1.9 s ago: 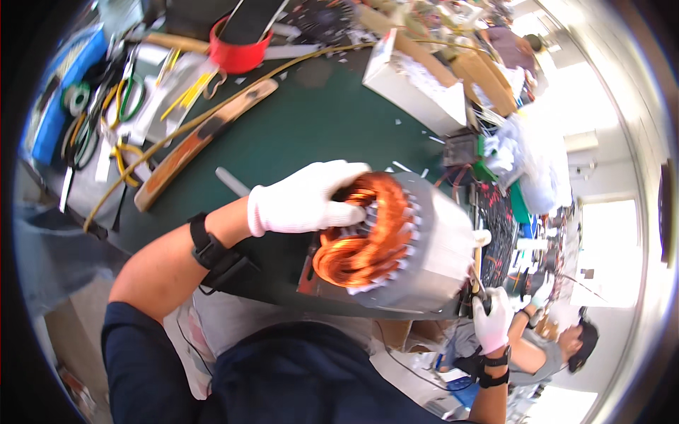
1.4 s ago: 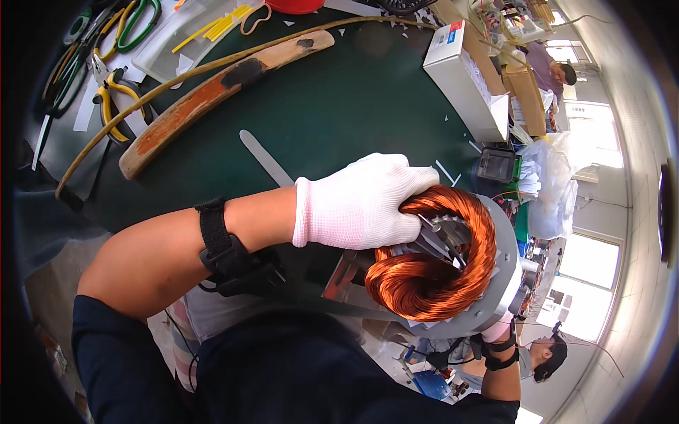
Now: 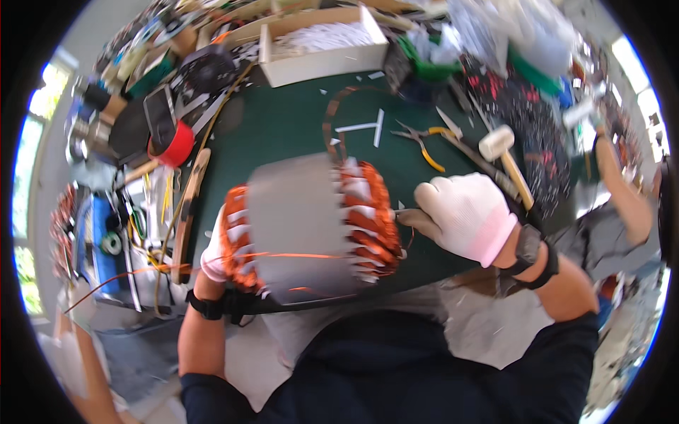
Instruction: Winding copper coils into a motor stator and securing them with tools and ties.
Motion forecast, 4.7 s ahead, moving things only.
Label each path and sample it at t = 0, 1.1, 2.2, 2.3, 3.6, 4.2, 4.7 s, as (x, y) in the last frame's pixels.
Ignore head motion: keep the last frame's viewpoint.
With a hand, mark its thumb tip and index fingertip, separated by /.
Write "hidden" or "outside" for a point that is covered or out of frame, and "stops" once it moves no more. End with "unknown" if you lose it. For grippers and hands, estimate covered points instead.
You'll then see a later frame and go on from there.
motor stator with copper windings: (308, 228) (309, 226) (281, 237) (281, 234) (302, 217) stops
black-handled T-shaped pressing tool: (403, 215) (409, 212) (434, 216) (434, 216) (430, 212) hidden hidden
left hand: (229, 227)/(250, 211) (405, 322)/(408, 299) (419, 233)/(410, 214) (418, 233)/(409, 214) (378, 317)/(386, 301) (416, 340)/(415, 287) (346, 335)/(348, 319)
right hand: (409, 220)/(439, 209) (420, 216)/(446, 207) (450, 227)/(476, 218) (448, 227)/(474, 217) (441, 209)/(467, 204) (514, 167)/(516, 173) (443, 197)/(434, 176)

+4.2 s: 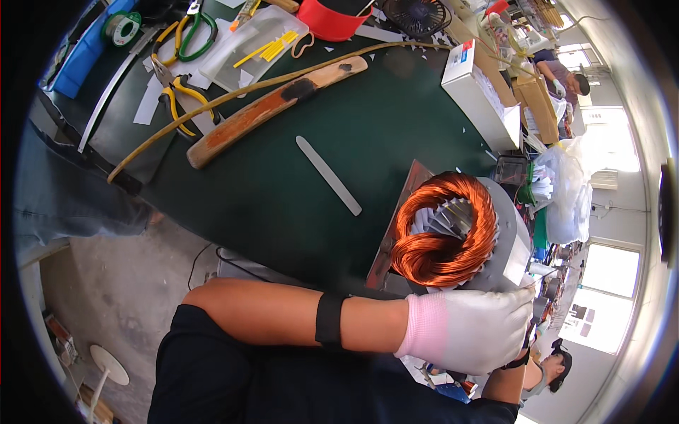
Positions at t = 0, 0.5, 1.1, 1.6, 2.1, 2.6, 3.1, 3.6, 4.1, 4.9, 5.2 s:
black-handled T-shaped pressing tool: hidden hidden (506, 278) (506, 278) hidden hidden hidden (485, 262) (478, 253) hidden hidden
yellow slot wedge strip: hidden hidden hidden (502, 382) (460, 317) (425, 207) hidden hidden hidden (434, 210) (434, 210)
flat gray plastic stick: (328, 175) (328, 175) (328, 175) (328, 175) (328, 175) (328, 175) (328, 175) hidden hidden (401, 197) (433, 174)
left hand: (490, 355)/(506, 323) (486, 344)/(506, 333) (241, 53)/(230, 49) (436, 354)/(472, 349) (384, 300)/(402, 298) (396, 222)/(389, 214) (393, 215)/(394, 206) (390, 195)/(382, 184) (399, 195)/(401, 183) (379, 201)/(379, 186) (401, 213)/(393, 200)
right hand: (493, 269)/(491, 273) (488, 271)/(495, 256) (473, 303)/(486, 295) (475, 347)/(505, 334) (488, 322)/(500, 318) (493, 281)/(495, 274) (497, 277)/(501, 271) (482, 265)/(494, 274) (485, 271)/(492, 273) (549, 218)/(537, 200) (543, 210)/(528, 197)

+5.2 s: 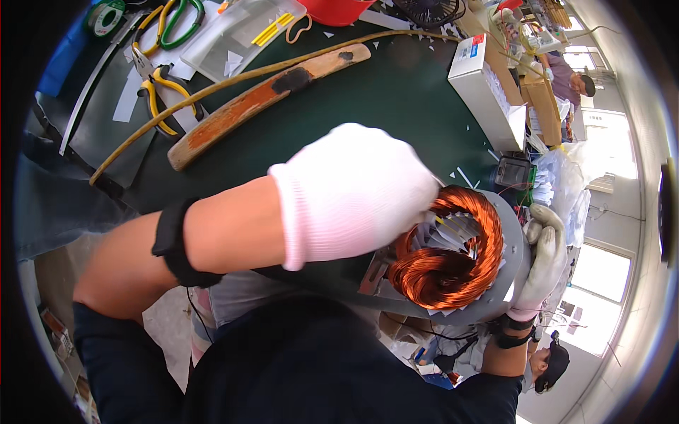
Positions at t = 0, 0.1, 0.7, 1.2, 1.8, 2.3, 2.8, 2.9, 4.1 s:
motor stator with copper windings: (458, 254) (466, 261) (422, 217) (406, 195) (450, 227) (459, 242) (445, 225) (444, 223) (346, 174)
flat gray plastic stick: (439, 182) (421, 179) (334, 167) stops
left hand: (401, 218)/(393, 204) (410, 224)/(409, 212) (412, 182)/(420, 167) (366, 152)/(374, 143) (447, 228)/(416, 214) (429, 232)/(404, 241) (399, 267)/(411, 202) (394, 265)/(407, 205) (314, 167)/(327, 145)
right hand: (546, 224)/(533, 207) (543, 222)/(530, 206) (455, 223)/(443, 218) (466, 242)/(453, 233) (495, 281)/(473, 246) (488, 279)/(469, 265) (477, 295)/(469, 256) (477, 296)/(469, 253) (397, 202)/(393, 193)

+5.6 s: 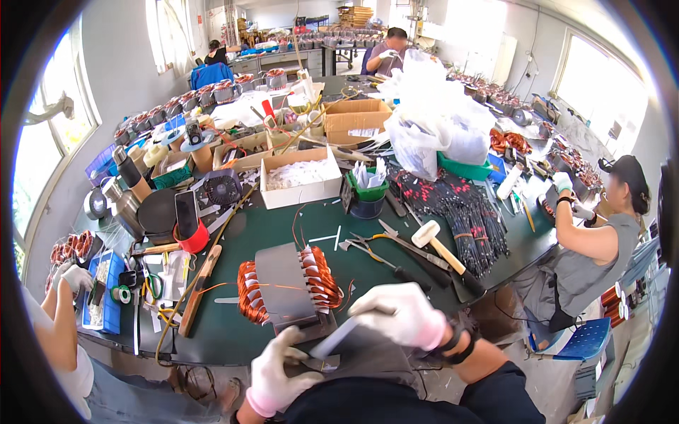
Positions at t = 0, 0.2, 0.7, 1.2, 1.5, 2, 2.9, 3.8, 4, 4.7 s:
motor stator with copper windings: (287, 284) (287, 284) (287, 284) (287, 284) (273, 282) (270, 268) (295, 311) (302, 313) stops
white insulation paper strip: (334, 339) (319, 336) (310, 352) (342, 340) (360, 322) (337, 295) hidden hidden hidden hidden
left hand: (315, 369)/(297, 334) (299, 349)/(300, 347) (307, 353)/(302, 349) (318, 356)/(313, 337) (332, 301)/(333, 290) (324, 298)/(318, 290) (349, 285)/(327, 283) (350, 284)/(338, 279) (353, 281)/(347, 273) (354, 283)/(345, 275)
right hand: (359, 318)/(354, 311) (347, 324)/(341, 315) (322, 362)/(322, 351) (355, 339)/(353, 333) (368, 324)/(367, 320) (347, 296)/(345, 294) (325, 295)/(320, 297) stops

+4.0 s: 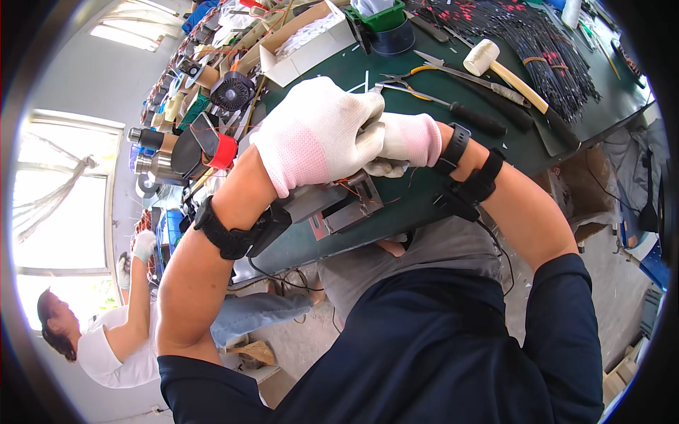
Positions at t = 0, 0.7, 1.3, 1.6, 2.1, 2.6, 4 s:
right hand: (347, 163)/(350, 165) (341, 162)/(345, 167) (339, 161)/(343, 168) (340, 174)/(346, 183) (342, 164)/(350, 174) (347, 170)/(354, 178) (394, 144)/(392, 125)

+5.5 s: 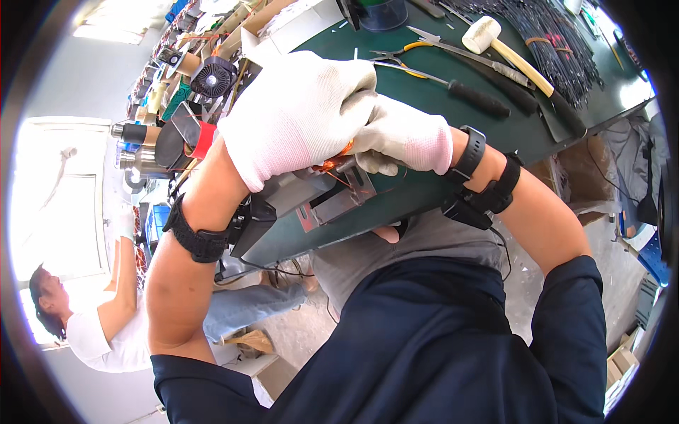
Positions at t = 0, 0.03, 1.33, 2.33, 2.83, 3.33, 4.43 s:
motor stator with copper windings: (297, 180) (297, 179) (299, 183) (300, 185) (248, 137) (245, 134) (298, 187)
left hand: (369, 101)/(361, 92) (369, 101)/(361, 93) (367, 102)/(358, 95) (365, 104)/(357, 97) (376, 121)/(357, 112) (377, 115)/(357, 108) (365, 103)/(356, 100)
right hand: (339, 145)/(343, 156) (339, 145)/(343, 157) (341, 150)/(340, 157) (340, 157)/(340, 161) (342, 153)/(345, 161) (350, 150)/(345, 162) (328, 150)/(326, 161)

